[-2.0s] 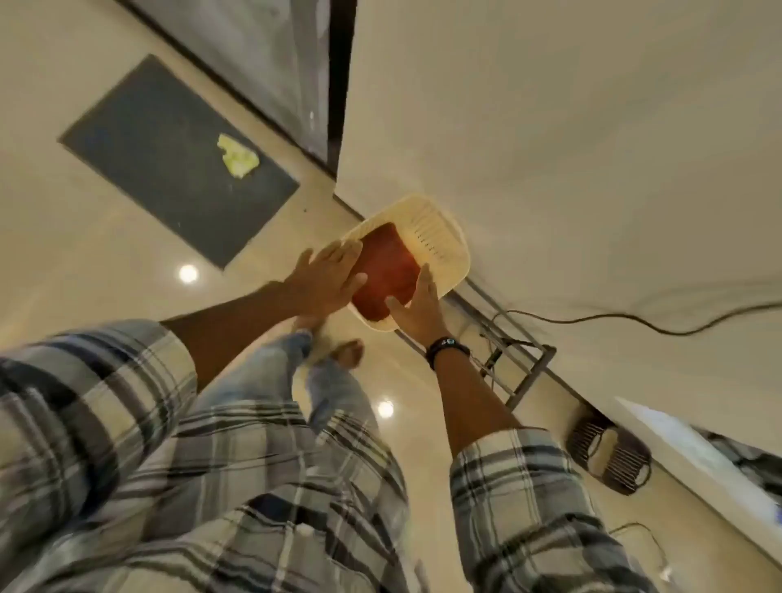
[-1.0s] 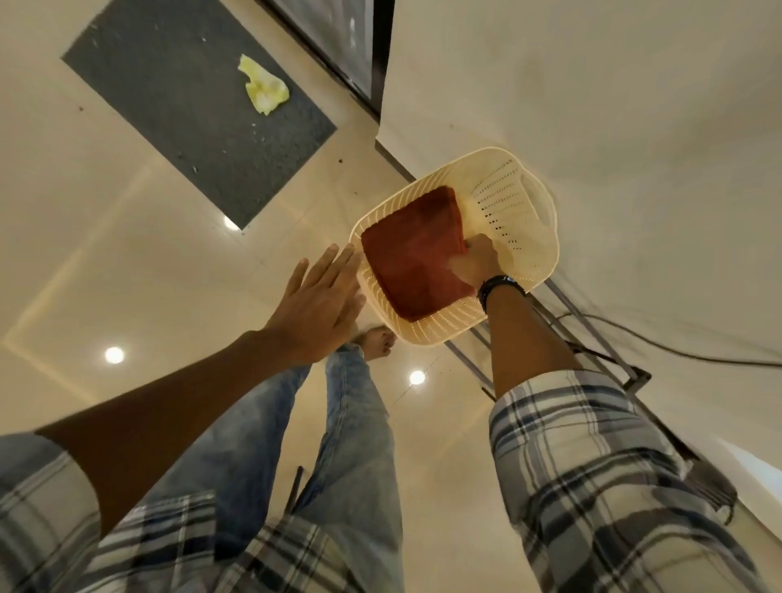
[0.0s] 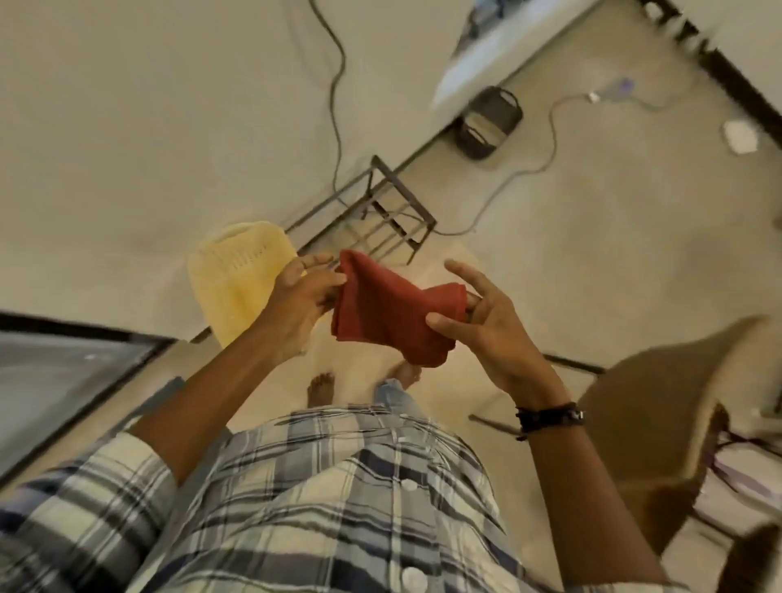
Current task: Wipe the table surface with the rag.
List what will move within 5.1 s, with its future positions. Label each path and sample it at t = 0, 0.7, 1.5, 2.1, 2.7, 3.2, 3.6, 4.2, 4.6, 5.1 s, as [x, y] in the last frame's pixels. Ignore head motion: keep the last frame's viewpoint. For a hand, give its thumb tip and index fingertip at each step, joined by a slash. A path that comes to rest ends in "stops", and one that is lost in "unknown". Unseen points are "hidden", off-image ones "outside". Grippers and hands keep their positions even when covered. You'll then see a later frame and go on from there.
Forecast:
red rag: [395, 309] outside outside outside outside outside outside outside outside outside
left hand: [347, 278]/[336, 260] [587, 563]/[569, 531] outside outside outside outside outside outside outside outside
right hand: [429, 324]/[445, 264] outside outside outside outside outside outside outside outside outside

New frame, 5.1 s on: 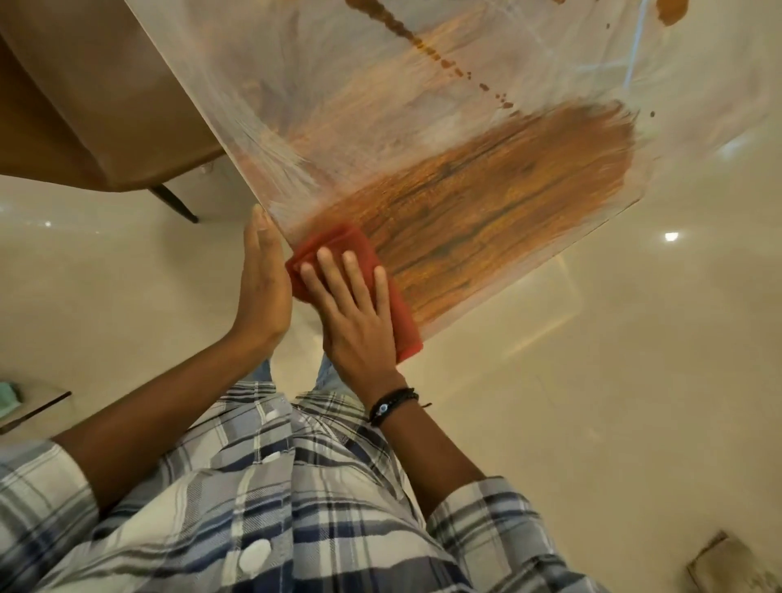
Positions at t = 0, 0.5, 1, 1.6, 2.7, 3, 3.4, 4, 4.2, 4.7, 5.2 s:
red rag: [354, 296] [541, 224] [363, 305] [490, 136] [302, 206] [515, 117] [303, 207] [333, 249] [283, 165] [400, 263] [587, 160]
left hand: [267, 221]/[263, 201] [274, 240]/[265, 220] [273, 215]/[272, 207] [243, 219]/[243, 206] [216, 169]/[243, 179] [232, 181]/[247, 195] [223, 181]/[240, 191] [217, 172]/[249, 181] [180, 166]/[172, 159] [307, 120]/[321, 110] [494, 94]/[490, 58]
right hand: [335, 305]/[315, 262] [528, 208]/[539, 178] [340, 318]/[316, 282] [469, 122]/[472, 87] [272, 224]/[251, 176] [501, 93]/[518, 63] [276, 214]/[260, 166] [313, 254]/[300, 209] [261, 172]/[240, 122] [382, 256]/[390, 223] [575, 151]/[588, 118]

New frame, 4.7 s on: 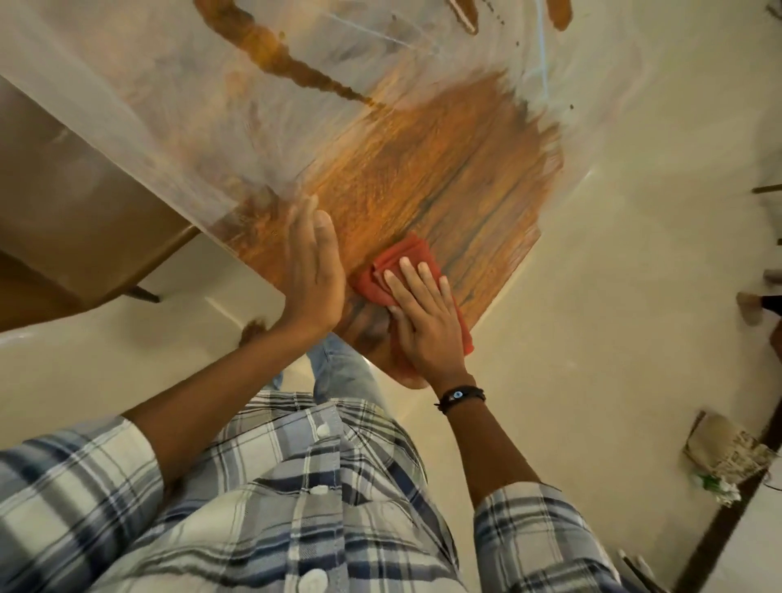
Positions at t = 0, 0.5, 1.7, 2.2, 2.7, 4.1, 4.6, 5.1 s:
red rag: [413, 301] [535, 163] [513, 82] [470, 93] [522, 59] [298, 251] [407, 128] [470, 154]
left hand: [318, 216]/[311, 193] [456, 139]/[439, 105] [426, 120]/[406, 98] [395, 118]/[374, 101] [319, 136]/[294, 114] [220, 177]/[202, 157] [266, 150]/[254, 139] [447, 63]/[437, 20]
right hand: [396, 300]/[393, 268] [522, 158]/[525, 128] [504, 78]/[500, 44] [452, 90]/[452, 50] [513, 45]/[517, 20] [260, 276]/[226, 244] [387, 130]/[379, 88] [454, 159]/[447, 124]

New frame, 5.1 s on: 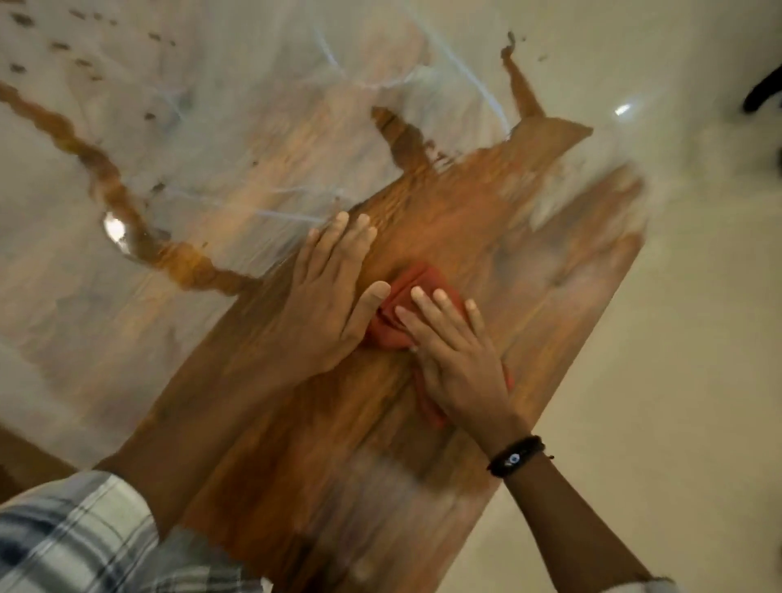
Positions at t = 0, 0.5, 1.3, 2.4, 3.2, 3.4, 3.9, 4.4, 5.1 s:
red rag: [435, 336] [591, 133] [525, 76] [545, 96] [591, 181] [545, 255] [620, 172] [558, 224] [623, 214]
left hand: [382, 272]/[369, 219] [426, 193]/[396, 143] [426, 189]/[391, 140] [440, 209]/[416, 162] [441, 212]/[422, 167] [433, 214]/[419, 171] [433, 213]/[419, 170] [436, 207]/[419, 164] [429, 204]/[411, 162]
right hand: [416, 342]/[404, 304] [591, 105]/[605, 82] [519, 61]/[520, 36] [519, 69]/[550, 42] [571, 157]/[583, 130] [524, 244]/[530, 208] [613, 145]/[628, 124] [536, 207]/[545, 172] [618, 192]/[637, 175]

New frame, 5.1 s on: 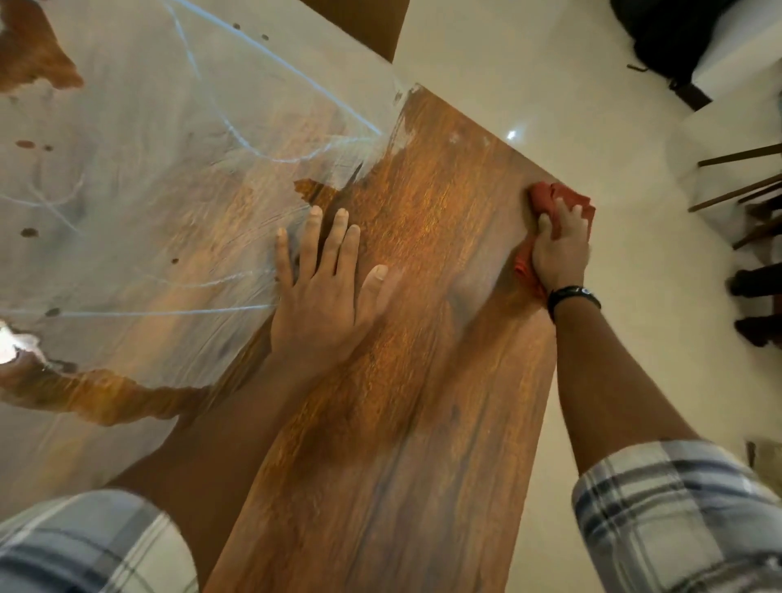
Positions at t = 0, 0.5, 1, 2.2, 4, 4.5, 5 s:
red rag: [555, 235] [309, 464] [368, 271] [193, 382] outside outside outside
left hand: [379, 266]/[351, 225] [211, 378]/[213, 318] outside/[33, 459] outside outside unknown
right hand: [546, 216]/[557, 198] [259, 479]/[265, 418] [345, 257]/[357, 226] [144, 394]/[154, 331] outside unknown

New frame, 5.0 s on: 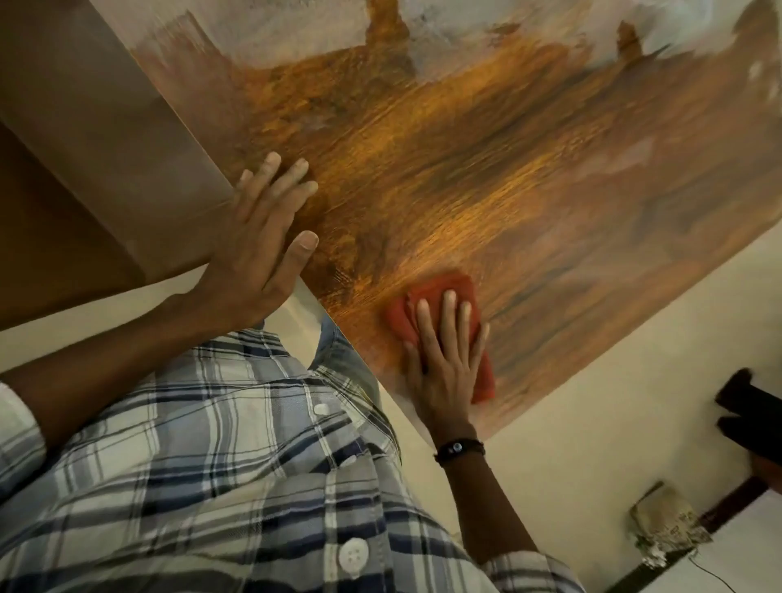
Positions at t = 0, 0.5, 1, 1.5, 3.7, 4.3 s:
red rag: [442, 336] [364, 71] outside [296, 9] outside outside
left hand: [312, 224]/[309, 183] [238, 94]/[222, 44] [164, 20]/outside outside outside outside
right hand: [411, 333]/[429, 296] [333, 79]/[334, 19] outside [266, 8]/outside outside outside

